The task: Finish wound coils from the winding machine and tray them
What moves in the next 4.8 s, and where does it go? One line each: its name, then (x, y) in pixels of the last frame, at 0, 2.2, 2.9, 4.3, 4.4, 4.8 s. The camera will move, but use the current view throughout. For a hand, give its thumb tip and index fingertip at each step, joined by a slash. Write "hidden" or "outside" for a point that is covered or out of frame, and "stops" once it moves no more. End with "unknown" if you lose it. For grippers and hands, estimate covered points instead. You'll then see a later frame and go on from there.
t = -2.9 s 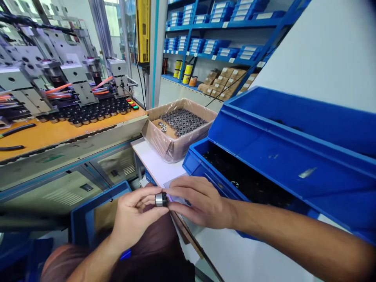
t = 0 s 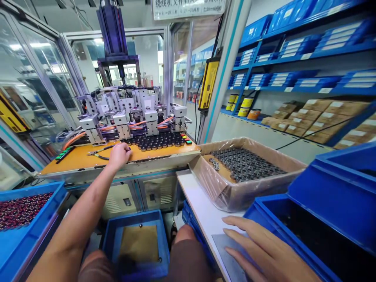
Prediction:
silver metal stator core: hidden (202, 200) (219, 245) (222, 248) stops
left hand: (135, 150)/(132, 151) (207, 206)/(209, 195) (226, 265)/(224, 240) (230, 268)/(225, 236) stops

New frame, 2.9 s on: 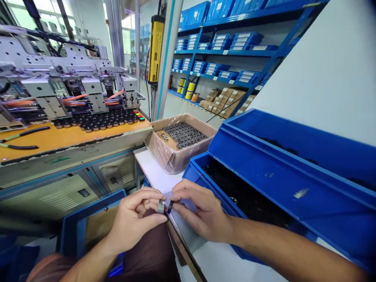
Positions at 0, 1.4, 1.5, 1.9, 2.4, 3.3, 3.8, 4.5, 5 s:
silver metal stator core: (161, 207) (163, 208) (162, 208) (163, 208) (162, 209) (151, 214) (151, 218) (149, 206) (158, 208)
black plastic end cap: (170, 207) (168, 210) (168, 209) (168, 209) (167, 211) (154, 213) (148, 217) hidden hidden
left hand: (166, 219)/(164, 202) (168, 221)/(165, 198) (168, 221)/(165, 198) (168, 221)/(165, 198) (169, 223)/(166, 201) (155, 221)/(155, 212) (163, 238)/(156, 204) (158, 216)/(155, 196) (166, 221)/(162, 197)
right hand: (176, 206)/(170, 203) (171, 212)/(168, 202) (172, 212)/(168, 203) (174, 213)/(169, 205) (172, 216)/(168, 206) unknown

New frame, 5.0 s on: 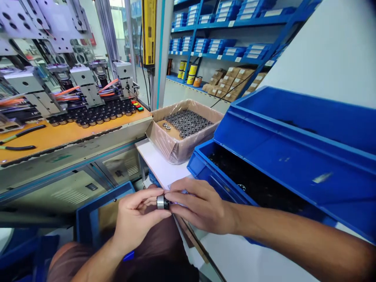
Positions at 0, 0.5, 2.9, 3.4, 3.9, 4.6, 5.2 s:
silver metal stator core: hidden hidden hidden hidden hidden (138, 197) (163, 203)
black plastic end cap: hidden hidden hidden hidden hidden (190, 152) (171, 203)
left hand: (170, 215)/(164, 191) (176, 218)/(167, 196) (85, 122)/(81, 114) (174, 130)/(171, 126) (180, 130)/(177, 126) (142, 207)/(141, 189) (170, 216)/(166, 193)
right hand: (172, 206)/(168, 197) (176, 215)/(170, 201) unknown

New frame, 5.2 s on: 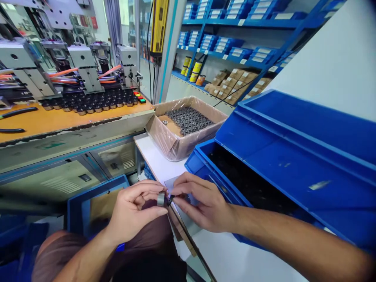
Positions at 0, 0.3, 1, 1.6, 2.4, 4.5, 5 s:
left hand: (167, 213)/(165, 189) (172, 212)/(169, 192) (173, 218)/(167, 193) (173, 219)/(167, 193) (173, 217)/(167, 192) (172, 221)/(162, 201) unknown
right hand: (177, 199)/(170, 195) (177, 197)/(170, 195) (176, 208)/(169, 199) stops

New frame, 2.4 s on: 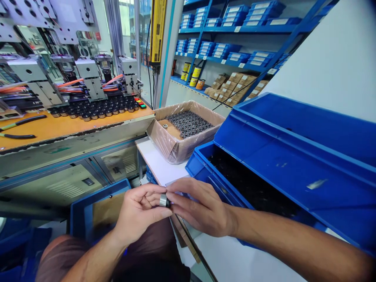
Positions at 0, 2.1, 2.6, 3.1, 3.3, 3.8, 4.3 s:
silver metal stator core: (163, 201) (163, 205) (158, 202) (153, 200) (159, 196) (162, 196) (168, 203)
black plastic end cap: hidden hidden hidden hidden (168, 188) (168, 197) (173, 205)
left hand: (172, 215)/(167, 192) (171, 220)/(163, 201) unknown

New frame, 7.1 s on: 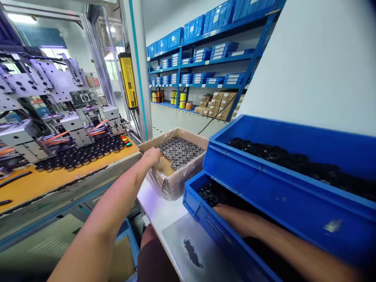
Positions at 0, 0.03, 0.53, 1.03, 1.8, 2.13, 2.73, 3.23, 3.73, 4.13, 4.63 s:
silver metal stator core: hidden hidden hidden (95, 274) (125, 274) (142, 275) outside outside outside outside outside
black plastic end cap: hidden hidden hidden hidden (154, 253) (149, 274) outside outside outside outside outside
left hand: (163, 159)/(160, 154) (163, 159)/(161, 155) (170, 173)/(169, 167) outside/(104, 263) outside/(122, 265) outside/(143, 263) outside/(140, 270) outside/(146, 265) outside/(145, 267) outside/(143, 269) outside/(146, 271)

